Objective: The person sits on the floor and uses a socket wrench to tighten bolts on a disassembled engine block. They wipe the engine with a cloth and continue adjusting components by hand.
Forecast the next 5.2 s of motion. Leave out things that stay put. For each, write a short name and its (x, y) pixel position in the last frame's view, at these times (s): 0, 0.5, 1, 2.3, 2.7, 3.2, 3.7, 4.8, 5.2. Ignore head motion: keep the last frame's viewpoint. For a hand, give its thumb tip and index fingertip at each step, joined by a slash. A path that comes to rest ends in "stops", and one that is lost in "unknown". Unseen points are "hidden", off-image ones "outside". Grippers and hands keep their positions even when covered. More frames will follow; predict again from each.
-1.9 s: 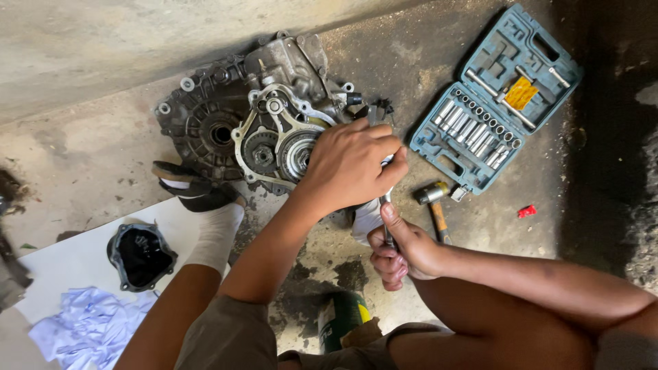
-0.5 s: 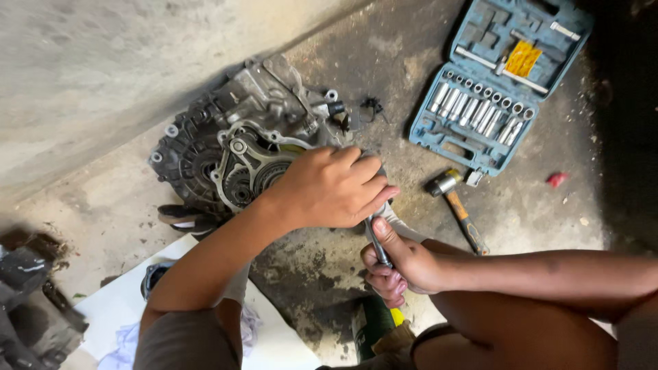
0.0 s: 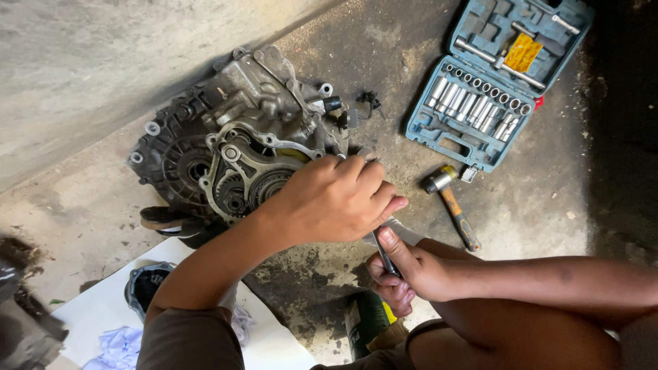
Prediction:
chrome ratchet socket wrench: (385, 254) (390, 248) (383, 247) (368, 205) (367, 220) (369, 205) (378, 212) (371, 254) (380, 263)
left hand: (401, 205)/(360, 197) (407, 201)/(365, 188) (395, 204)/(357, 191) (313, 221)/(310, 216) (309, 221)/(305, 212) (239, 249)/(240, 242) (403, 160)/(377, 147) (409, 201)/(379, 210) (415, 210)/(397, 214)
right hand: (389, 230)/(401, 282) (396, 227)/(410, 279) (388, 223)/(404, 276) (363, 175)/(371, 225) (360, 188)/(368, 238) (369, 185)/(357, 221) (368, 216)/(366, 224) (384, 225)/(379, 286) (393, 243)/(391, 300)

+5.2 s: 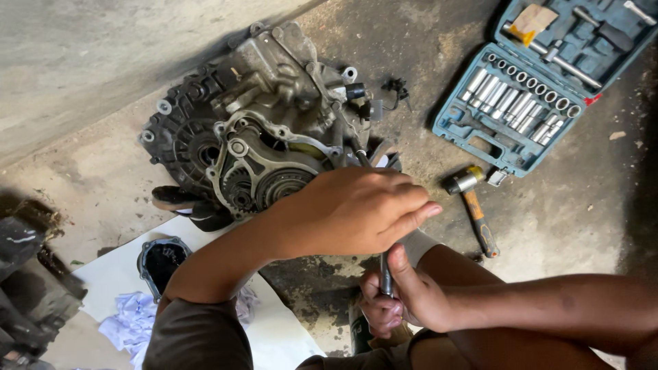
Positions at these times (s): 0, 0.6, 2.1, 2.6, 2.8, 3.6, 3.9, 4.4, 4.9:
chrome ratchet socket wrench: (386, 269) (404, 267) (449, 119) (478, 132) (472, 125) (454, 177) (482, 129) (443, 162) (451, 165)
left hand: (428, 219)/(409, 220) (443, 210)/(438, 195) (385, 128)/(385, 108) (397, 123)/(407, 123) (385, 132)/(399, 114) (369, 132)/(402, 117) (372, 116)/(410, 90) (352, 100)/(384, 64) (342, 102)/(409, 76)
right hand: (401, 248)/(394, 305) (416, 247)/(421, 306) (454, 133)/(460, 114) (468, 136)/(454, 118) (467, 130)/(455, 113) (401, 196)/(409, 172) (464, 145)/(444, 119) (411, 159)/(417, 122) (408, 153)/(428, 115)

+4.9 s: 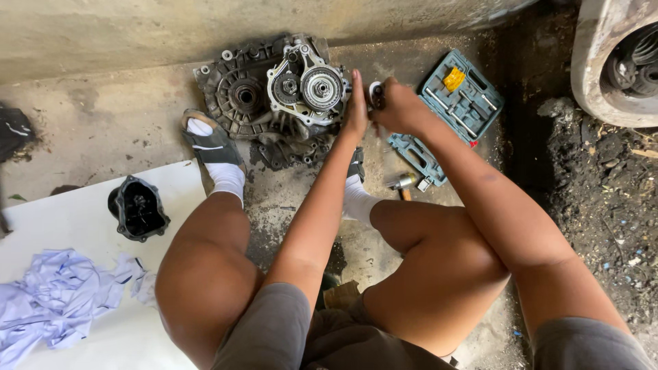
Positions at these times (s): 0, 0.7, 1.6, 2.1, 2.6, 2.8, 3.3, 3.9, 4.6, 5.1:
chrome ratchet socket wrench: (396, 127) (376, 138) (416, 91) (370, 142) (405, 78) (401, 133) (414, 99) (392, 67) (393, 77) (363, 132)
left hand: (350, 57)/(378, 72) (356, 57)/(374, 92) (365, 62)/(382, 91) (361, 67)/(379, 97) (363, 70)/(371, 63) (359, 65)/(381, 86) (370, 84)/(378, 75) (356, 113)/(338, 101) (356, 119)/(339, 96) (347, 100)/(345, 95)
right hand: (373, 115)/(385, 96) (371, 121)/(373, 113) (401, 104)/(385, 91) (368, 121)/(376, 123) (392, 101)/(367, 87) (379, 126)/(382, 107) (391, 105)/(380, 87) (376, 95)/(359, 86) (368, 101)/(362, 90) (357, 119)/(367, 117)

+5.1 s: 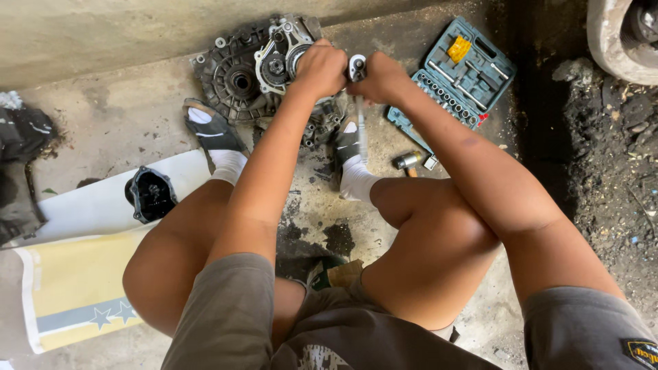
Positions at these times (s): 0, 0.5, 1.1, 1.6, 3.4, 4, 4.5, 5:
chrome ratchet socket wrench: (360, 108) (402, 72) (381, 40) (361, 111) (390, 105) (348, 114) (375, 61) (404, 68)
left hand: (342, 75)/(340, 71) (363, 85)/(341, 71) (362, 97)/(343, 73) (344, 80)/(340, 74) (355, 85)/(344, 72) (340, 75)/(339, 72) (352, 91)/(335, 76) (337, 50)/(336, 35)
right hand: (353, 94)/(363, 92) (374, 72)/(371, 59) (369, 70)/(356, 60) (354, 100)/(363, 98) (371, 90)/(371, 75) (346, 93)/(355, 91) (368, 82)/(353, 69) (359, 58)/(368, 43)

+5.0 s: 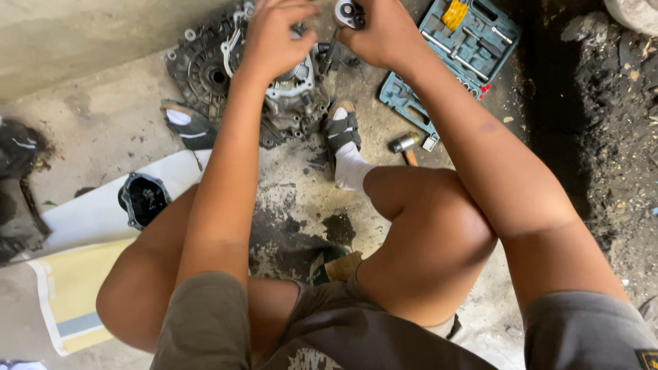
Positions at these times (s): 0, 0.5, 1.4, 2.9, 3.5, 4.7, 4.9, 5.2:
chrome ratchet socket wrench: (389, 43) (366, 32) (320, 62) (334, 89) (339, 87) (349, 52) (370, 0) (356, 47)
left hand: (314, 30)/(311, 12) (287, 15)/(281, 15) (287, 16)/(281, 19) (345, 30)/(333, 44) (344, 30)/(335, 43) (335, 5)/(329, 23) (333, 11)/(323, 19) outside
right hand: (338, 37)/(347, 18) (324, 9)/(329, 4) (327, 3)/(334, 12) (346, 95)/(350, 132) (348, 96)/(358, 135) (348, 73)/(352, 79) (363, 19)/(358, 5) (319, 26)/(339, 11)

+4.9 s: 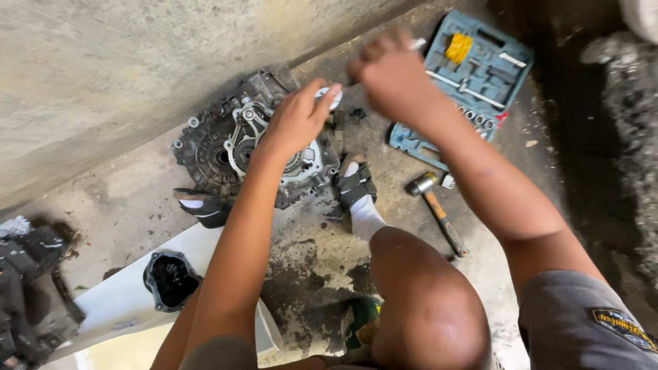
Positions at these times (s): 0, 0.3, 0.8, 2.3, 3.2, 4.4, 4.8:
chrome ratchet socket wrench: (370, 72) (362, 120) (363, 107) (354, 108) (380, 70) (339, 110) (370, 44)
left hand: (333, 90)/(324, 93) (316, 78)/(298, 60) (341, 292)/(323, 270) (352, 276)/(349, 252) (350, 268)/(344, 245) (357, 266)/(346, 248) outside
right hand: (365, 91)/(358, 78) (320, 106)/(339, 85) (313, 100)/(326, 69) (312, 85)/(329, 62) (331, 74)/(324, 55) (311, 83)/(334, 69) (339, 63)/(325, 48)

